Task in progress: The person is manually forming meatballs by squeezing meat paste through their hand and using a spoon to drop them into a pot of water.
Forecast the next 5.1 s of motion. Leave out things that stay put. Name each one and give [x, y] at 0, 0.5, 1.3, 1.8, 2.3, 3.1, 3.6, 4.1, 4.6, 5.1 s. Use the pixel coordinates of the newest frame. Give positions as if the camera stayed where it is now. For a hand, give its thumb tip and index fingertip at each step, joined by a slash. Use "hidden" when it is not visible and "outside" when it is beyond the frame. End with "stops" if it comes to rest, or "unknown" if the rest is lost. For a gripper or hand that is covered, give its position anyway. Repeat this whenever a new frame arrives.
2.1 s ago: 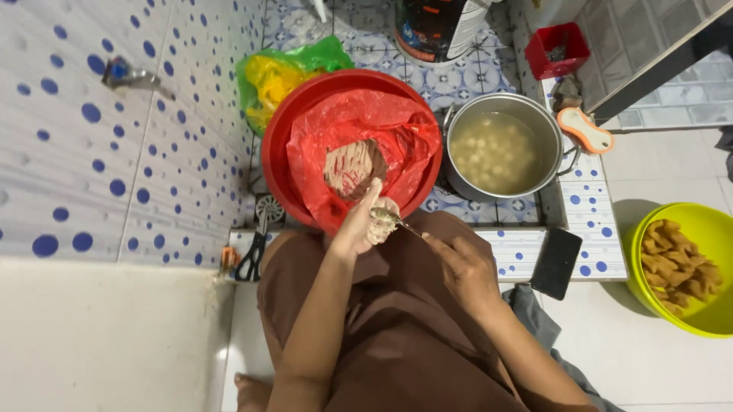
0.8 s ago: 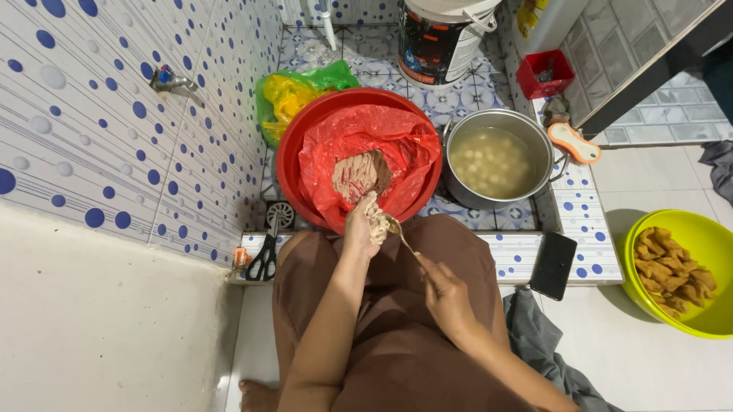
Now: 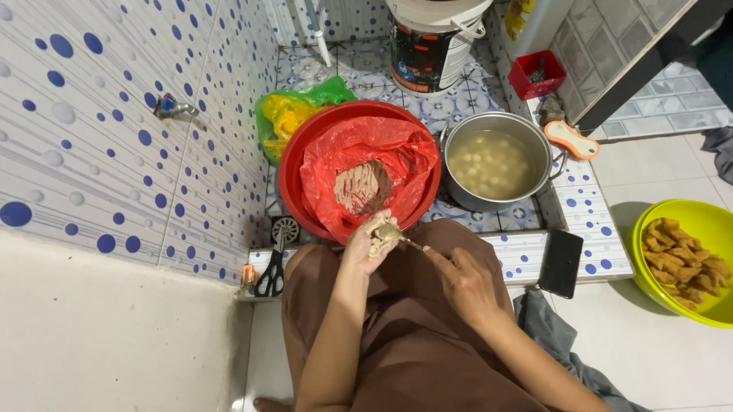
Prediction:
gold metal spoon: [408, 241] [387, 264] [389, 239] [425, 224] stops
handful of beige meat paste: [383, 238] [366, 232] [369, 229] [369, 228] [382, 230] [377, 230] [378, 234] stops
left hand: [377, 217]/[385, 211] [352, 209]/[361, 214] [352, 214]/[365, 217] [391, 226]/[382, 222] [392, 228]/[392, 235] [399, 231]/[392, 238] [402, 238]/[392, 239] [399, 233]/[396, 231] [408, 237]/[393, 240] [407, 238]/[397, 233]
right hand: [442, 261]/[425, 254] [431, 285]/[412, 277] [428, 260]/[411, 250] [449, 244]/[440, 236] stops

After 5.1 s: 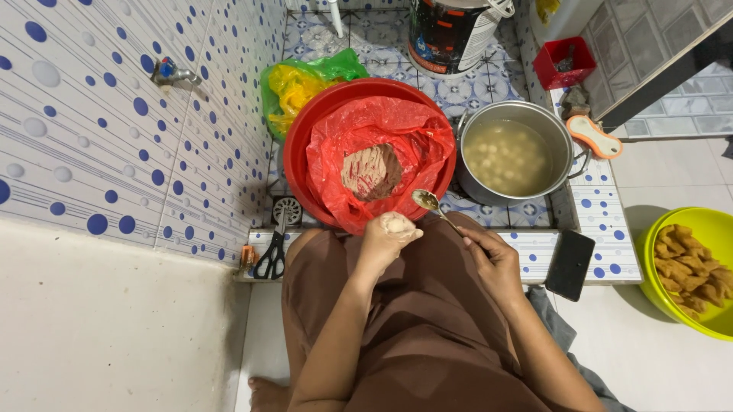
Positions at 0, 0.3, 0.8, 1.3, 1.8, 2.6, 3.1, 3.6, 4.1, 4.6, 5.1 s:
gold metal spoon: [443, 216] [443, 215] [436, 217] [417, 225] [419, 238] [523, 170] [472, 188] [462, 190] [459, 190] [455, 189] [459, 184]
handful of beige meat paste: [395, 224] [391, 221] [396, 222] [394, 227] [390, 229] [383, 232] [372, 214] [369, 180] [373, 181] [373, 184] [377, 175]
left hand: [420, 231]/[409, 225] [423, 221]/[409, 226] [423, 231]/[412, 222] [417, 229]/[407, 227] [404, 229]/[400, 228] [404, 234]/[392, 240] [396, 215]/[380, 221] [378, 196]/[378, 188] [381, 186]/[382, 178] [380, 197]/[379, 193] [387, 181]/[378, 182]
right hand: [467, 240]/[460, 231] [468, 240]/[461, 230] [465, 241]/[456, 231] [448, 247]/[437, 240] [447, 255]/[440, 249] [530, 182]/[527, 179] [485, 205]/[479, 206] [469, 212]/[466, 206] [466, 212]/[464, 205] [462, 210]/[459, 203] [462, 207]/[461, 200]

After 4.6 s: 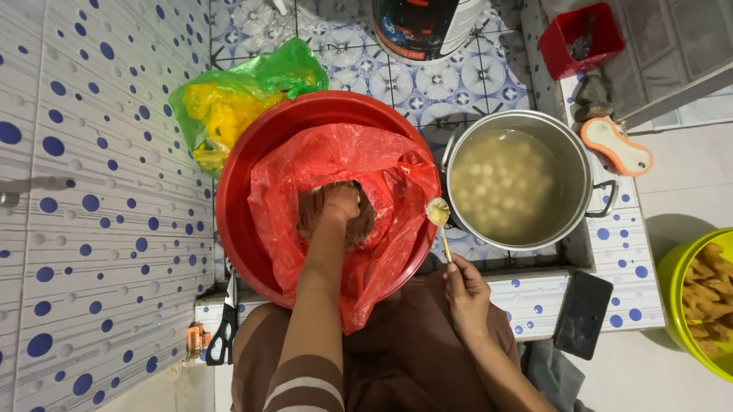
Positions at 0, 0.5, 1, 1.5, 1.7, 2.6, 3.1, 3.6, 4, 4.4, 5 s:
gold metal spoon: [443, 235] [448, 228] [431, 222] [435, 234] [444, 241] [449, 231] [428, 219] [420, 216] [415, 214] [418, 217] [373, 222]
handful of beige meat paste: [345, 192] [346, 201] [301, 256] [314, 335] [297, 326] [275, 196] [317, 194] [311, 187] [328, 196] [333, 191] [318, 216]
left hand: [354, 209]/[354, 202] [358, 211]/[348, 205] [294, 245]/[293, 245] [342, 321]/[322, 292] [252, 305]/[286, 271] [302, 200]/[294, 185] [354, 205]/[337, 190] [336, 184]/[334, 184] [359, 201]/[342, 198] [365, 201]/[356, 184] [334, 208]/[336, 219]
right hand: [452, 265]/[449, 254] [452, 258]/[450, 248] [436, 248]/[434, 238] [442, 255]/[439, 244] [453, 267]/[450, 257] [463, 267]/[461, 251] [443, 256]/[440, 240] [440, 257]/[436, 240] [437, 255]/[433, 238] [442, 258]/[435, 241] [404, 258]/[393, 244]

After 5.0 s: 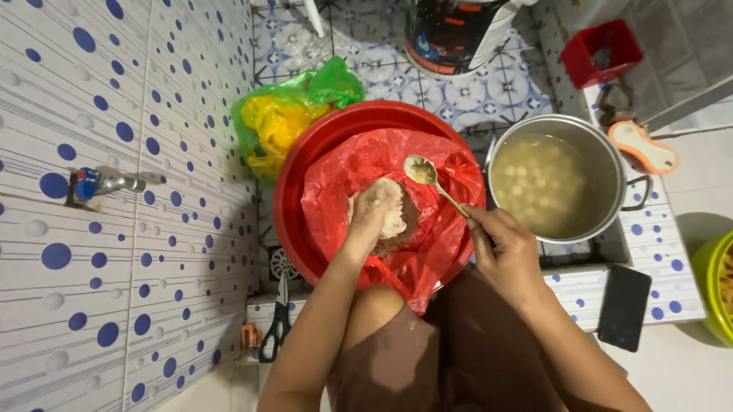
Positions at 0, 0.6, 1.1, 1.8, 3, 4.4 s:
gold metal spoon: [443, 192] [412, 197] [408, 213] [556, 187] [559, 171] [514, 215]
handful of beige meat paste: [384, 195] [385, 205] [379, 200] [388, 213] [377, 214] [367, 189]
pale round meatball: hidden [384, 198] [386, 203] [545, 170] hidden hidden
left hand: [400, 186]/[399, 198] [413, 209]/[401, 200] [402, 213]/[397, 206] [403, 218]/[397, 212] [388, 205]/[382, 205] [396, 185]/[383, 185]
right hand: [473, 223]/[463, 210] [451, 225]/[436, 213] [435, 238]/[422, 229] [568, 211]/[563, 204] [571, 184]/[564, 177] [538, 247]/[531, 234]

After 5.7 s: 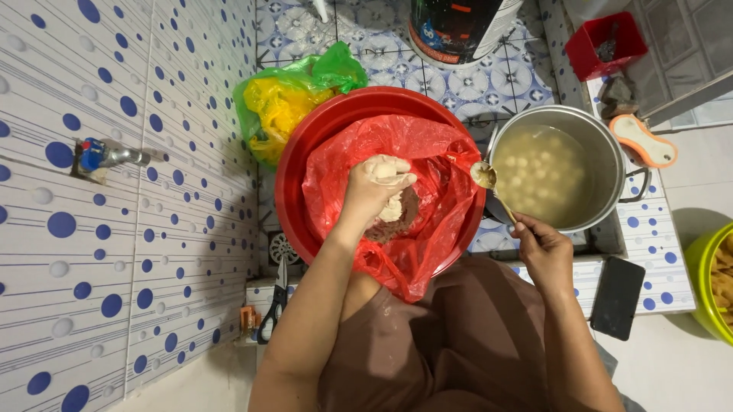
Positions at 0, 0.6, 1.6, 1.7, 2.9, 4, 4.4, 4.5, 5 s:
gold metal spoon: [499, 199] [490, 188] [415, 182] [417, 187] [559, 205] [428, 215] [432, 239] [433, 235] [440, 226]
handful of beige meat paste: [387, 172] [387, 172] [393, 200] [392, 202] [390, 179] [398, 177] [365, 167] [364, 166] [385, 171]
left hand: [415, 182]/[401, 167] [415, 172]/[403, 164] [405, 187]/[397, 171] [400, 188]/[396, 177] [412, 192]/[401, 184] [418, 183]/[403, 180] [389, 163]/[373, 164] [391, 164]/[375, 170] [410, 165]/[401, 163]
right hand: [522, 227]/[516, 216] [515, 219]/[507, 206] [442, 207]/[428, 197] [442, 209]/[431, 201] [570, 231]/[565, 221] [453, 230]/[445, 226] [454, 258]/[448, 251] [453, 258]/[446, 250] [454, 249]/[449, 239]

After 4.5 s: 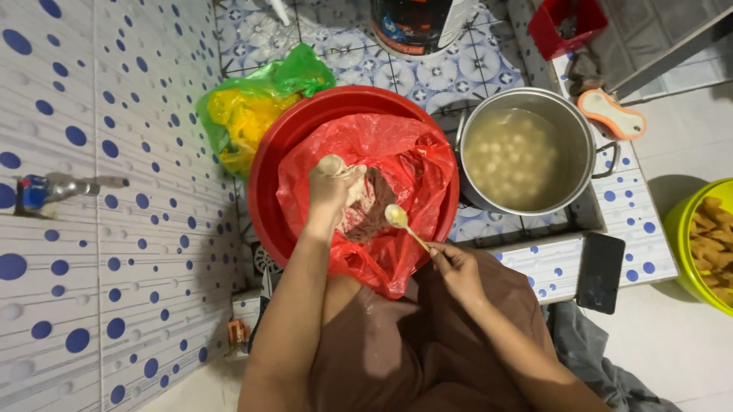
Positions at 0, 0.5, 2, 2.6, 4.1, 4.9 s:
gold metal spoon: [412, 232] [419, 223] [419, 220] stops
handful of beige meat paste: [334, 169] [354, 174] stops
left hand: [362, 165]/[346, 173] [378, 166]/[370, 165] [368, 160]/[370, 170] [386, 170]/[366, 177] [392, 178]/[371, 181] [378, 165]/[371, 174]
right hand: [433, 253]/[426, 246] [434, 244]/[429, 235] [436, 241]/[430, 233] stops

